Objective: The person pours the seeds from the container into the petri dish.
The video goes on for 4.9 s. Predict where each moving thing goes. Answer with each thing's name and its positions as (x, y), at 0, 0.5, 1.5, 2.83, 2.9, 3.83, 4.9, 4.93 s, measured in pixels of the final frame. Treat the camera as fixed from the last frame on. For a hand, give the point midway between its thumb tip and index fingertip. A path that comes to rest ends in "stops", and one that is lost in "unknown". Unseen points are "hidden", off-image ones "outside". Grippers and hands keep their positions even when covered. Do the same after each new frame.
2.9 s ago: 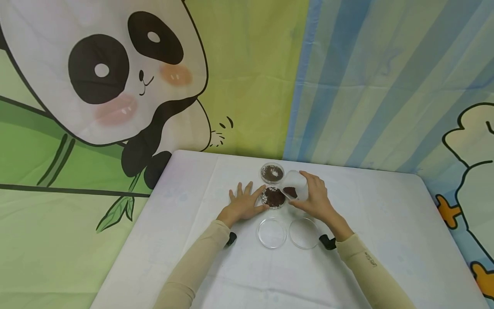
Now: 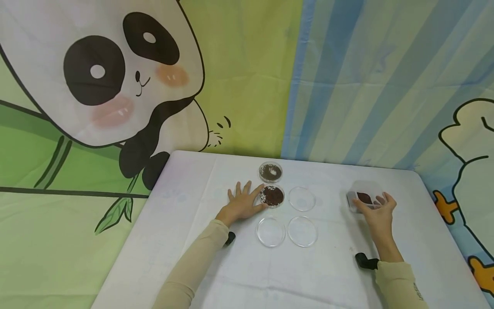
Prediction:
clear petri dish lid: (302, 198) (302, 198) (302, 198) (301, 199) (301, 199) (298, 196) (287, 191) (286, 191)
right hand: (371, 195) (372, 196) (332, 190) (304, 200) (304, 199) (297, 194) (283, 189) (283, 189)

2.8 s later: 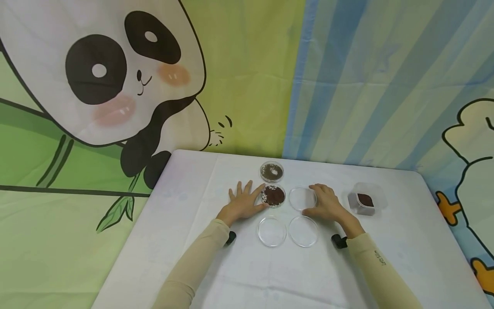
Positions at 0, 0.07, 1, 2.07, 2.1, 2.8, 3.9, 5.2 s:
clear petri dish lid: (303, 199) (302, 199) (299, 196) (288, 191) (287, 191) (278, 192) (272, 194) (270, 195)
right hand: (306, 200) (305, 199) (298, 194) (284, 189) (284, 189) (274, 188) (267, 192) (264, 193)

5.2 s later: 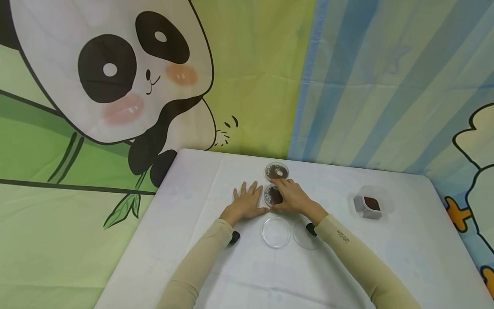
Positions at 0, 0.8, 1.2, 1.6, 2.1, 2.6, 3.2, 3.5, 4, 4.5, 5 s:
clear plastic seed container: (373, 203) (373, 203) (373, 203) (373, 203) (373, 203) (373, 203) (374, 202) (374, 202) (375, 202) (365, 201) (343, 203)
right hand: (269, 194) (280, 195) (295, 202) (306, 210) (329, 207) (367, 201) (379, 204) (379, 205) (380, 203) (367, 201) (344, 205)

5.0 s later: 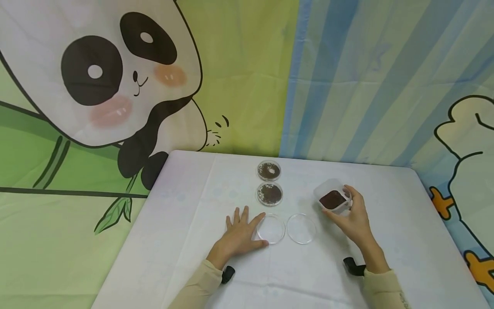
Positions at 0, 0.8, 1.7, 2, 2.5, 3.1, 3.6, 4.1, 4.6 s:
clear plastic seed container: (333, 197) (305, 210) (292, 215) stops
right hand: (335, 200) (306, 210) (289, 220) (287, 221) (286, 222) stops

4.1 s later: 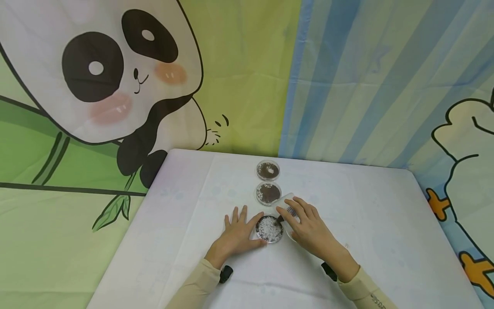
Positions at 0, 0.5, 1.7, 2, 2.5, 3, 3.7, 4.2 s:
clear plastic seed container: (288, 214) (288, 214) (288, 214) (288, 216) (295, 215) (306, 208) (330, 197) (355, 196)
right hand: (283, 222) (282, 222) (283, 223) (285, 222) (295, 215) (311, 211) (334, 200) (360, 195)

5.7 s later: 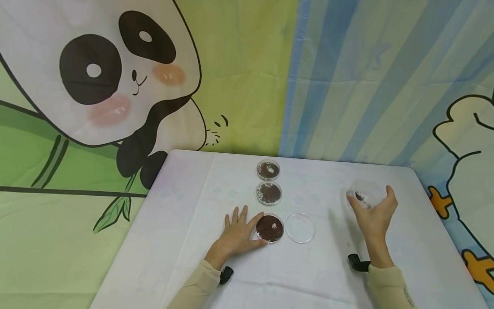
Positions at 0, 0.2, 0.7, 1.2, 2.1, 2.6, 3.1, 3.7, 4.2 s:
clear petri dish lid: (299, 227) (299, 227) (299, 227) (299, 227) (299, 228) (298, 225) (290, 223) (278, 224) (273, 225)
right hand: (369, 191) (358, 190) (321, 206) (304, 226) (299, 229) (298, 225) (287, 223) (274, 221) (267, 223)

